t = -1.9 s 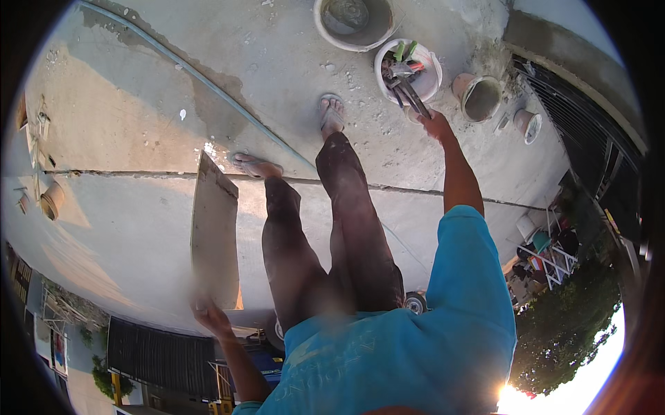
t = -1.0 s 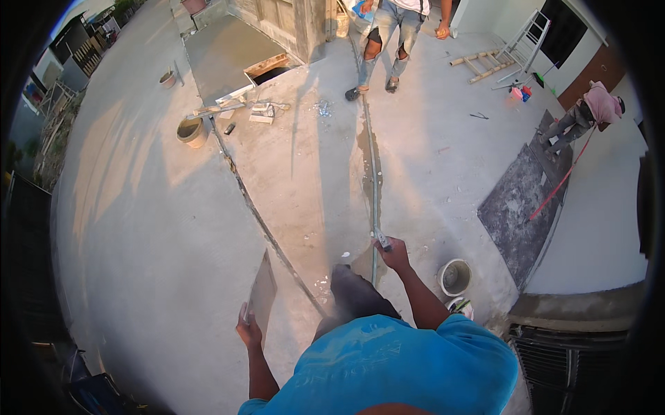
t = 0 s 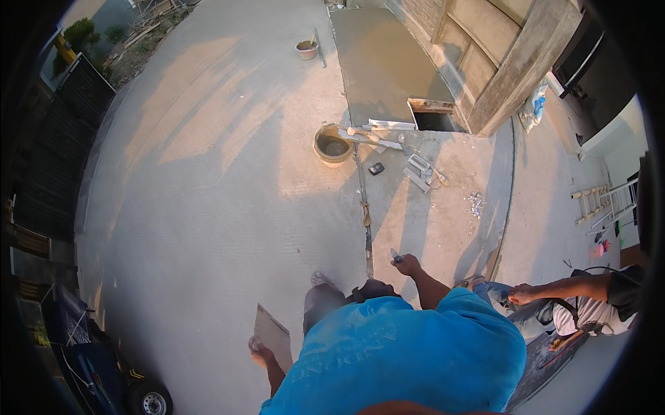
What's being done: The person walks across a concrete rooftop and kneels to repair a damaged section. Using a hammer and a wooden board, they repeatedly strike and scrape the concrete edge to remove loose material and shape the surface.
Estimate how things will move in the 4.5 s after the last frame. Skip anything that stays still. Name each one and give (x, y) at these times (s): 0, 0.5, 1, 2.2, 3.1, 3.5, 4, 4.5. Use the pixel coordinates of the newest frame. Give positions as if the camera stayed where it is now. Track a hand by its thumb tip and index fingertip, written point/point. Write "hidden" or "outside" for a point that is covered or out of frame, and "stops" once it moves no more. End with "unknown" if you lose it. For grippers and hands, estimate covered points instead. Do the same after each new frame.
rectangular plywood board: (273, 336) (205, 173) (204, 88) (242, 7) outside outside outside outside
metal-handled hatchet hammer: (397, 257) (367, 203) (286, 74) (291, 19) (307, 1) outside (302, 5) outside
left hand: (257, 339)/(253, 337) (185, 183)/(183, 182) (174, 101)/(171, 107) (226, 6)/(223, 9) outside outside outside outside
right hand: (389, 262)/(398, 265) (361, 204)/(367, 210) (280, 77)/(289, 80) (288, 20)/(293, 22) (304, 1)/(308, 3) outside (300, 5)/(298, 5) outside

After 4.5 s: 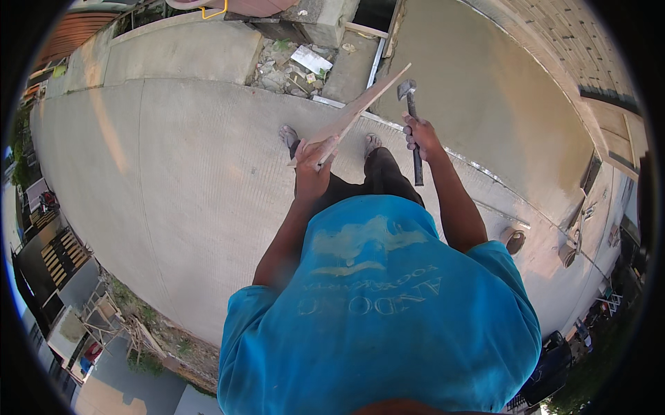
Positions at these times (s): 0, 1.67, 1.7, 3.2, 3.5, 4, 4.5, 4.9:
rectangular plywood board: (348, 117) (344, 183) (343, 182) (340, 77) (337, 68) (332, 67) stops
metal-handled hatchet hammer: (414, 122) (353, 215) (353, 214) (357, 84) (349, 73) (344, 62) stops
left hand: (333, 154)/(335, 139) (252, 164)/(258, 176) (251, 164)/(258, 176) (320, 124)/(310, 104) (337, 109)/(328, 88) (336, 98)/(331, 82) stops
right hand: (402, 115)/(405, 123) (357, 193)/(359, 195) (358, 191)/(359, 194) (346, 74)/(356, 75) (339, 64)/(350, 64) (334, 58)/(346, 58) (333, 57)/(343, 59) (331, 57)/(339, 59)

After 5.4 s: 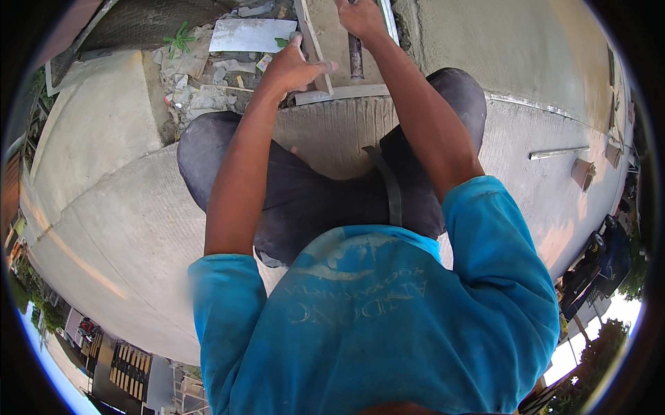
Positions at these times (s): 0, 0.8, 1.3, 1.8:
rectangular plywood board: (311, 36) (304, 21) (306, 11) (309, 19)
metal-handled hatchet hammer: (353, 21) (388, 46) (386, 52) (372, 56)
left hand: (334, 68)/(296, 39) (313, 40)/(284, 26) (320, 41)/(285, 24) (326, 35)/(292, 17)
right hand: outside/(357, 3) (376, 35)/(383, 46) (375, 41)/(382, 54) (364, 67)/(365, 80)

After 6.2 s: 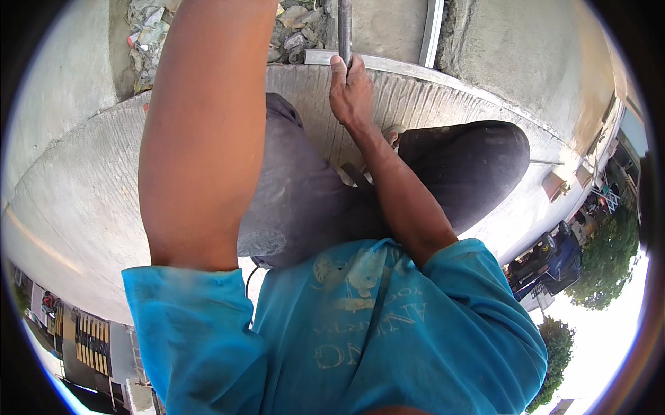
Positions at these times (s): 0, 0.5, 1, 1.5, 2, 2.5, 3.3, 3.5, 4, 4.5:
metal-handled hatchet hammer: (345, 26) (345, 15) outside (325, 21) outside outside outside outside outside (552, 9)
right hand: (335, 60)/(344, 63) (328, 39)/(339, 47) outside/(345, 2) (329, 30)/(339, 42) (329, 7)/(341, 18) (326, 22)/(338, 30) outside outside outside (550, 18)/(528, 20)

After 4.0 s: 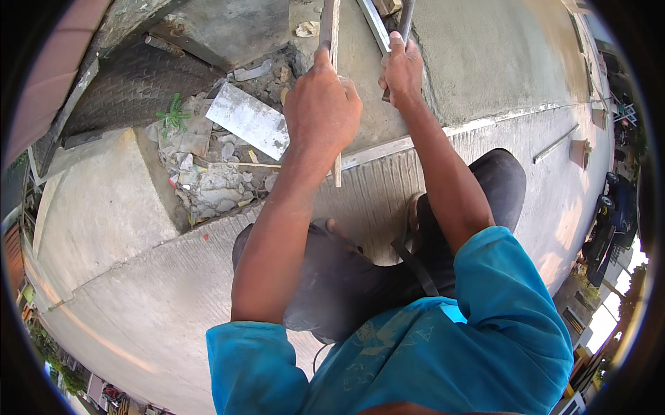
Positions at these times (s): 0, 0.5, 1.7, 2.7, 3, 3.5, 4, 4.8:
rectangular plywood board: (330, 57) (324, 63) (308, 83) (412, 47) (423, 108) (311, 72) stops
metal-handled hatchet hammer: (404, 23) (456, 27) (449, 40) (462, 7) (413, 12) (485, 3) (463, 11) (434, 3)
left hand: (339, 82)/(316, 53) (349, 97)/(322, 71) (308, 91)/(289, 79) (448, 71)/(464, 26) (396, 95)/(385, 63) (310, 104)/(289, 94) (319, 99)/(298, 92) (324, 109)/(298, 97)
right hand: (394, 35)/(388, 46) (459, 40)/(447, 57) (437, 17)/(432, 21) (447, 45)/(454, 27) (425, 81)/(433, 52) outside/(468, 4) outside/(450, 4) (426, 11)/(423, 7)

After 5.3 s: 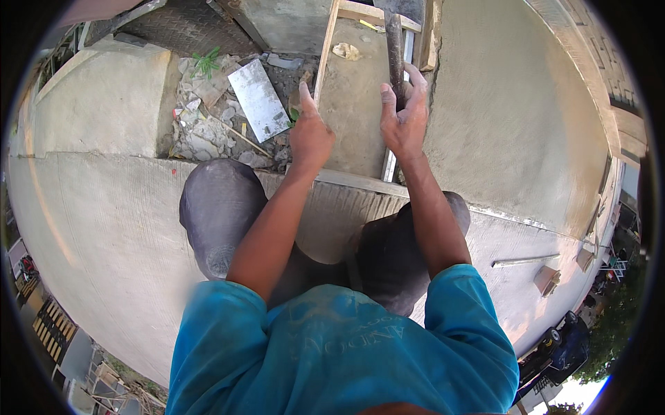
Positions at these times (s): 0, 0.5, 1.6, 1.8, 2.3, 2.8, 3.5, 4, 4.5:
rectangular plywood board: (323, 62) (317, 89) (317, 84) (321, 83) (322, 79) (309, 106) (312, 88) (307, 75) (259, 66)
metal-handled hatchet hammer: (395, 60) (347, 77) (375, 50) (486, 58) (409, 105) (419, 146) (420, 123) (394, 110) (338, 63)
left hand: (322, 127)/(299, 85) (332, 125)/(318, 96) (326, 127)/(315, 107) (325, 125)/(318, 107) (324, 127)/(312, 103) (308, 112)/(298, 100) (307, 114)/(300, 100) (299, 101)/(291, 83) (249, 71)/(242, 56)
right hand: (386, 86)/(407, 62) (357, 99)/(373, 70) (368, 93)/(392, 64) (402, 91)/(430, 63) (398, 127)/(401, 121) (435, 114)/(426, 118) (409, 121)/(411, 117) (386, 115)/(390, 113) (330, 84)/(331, 91)

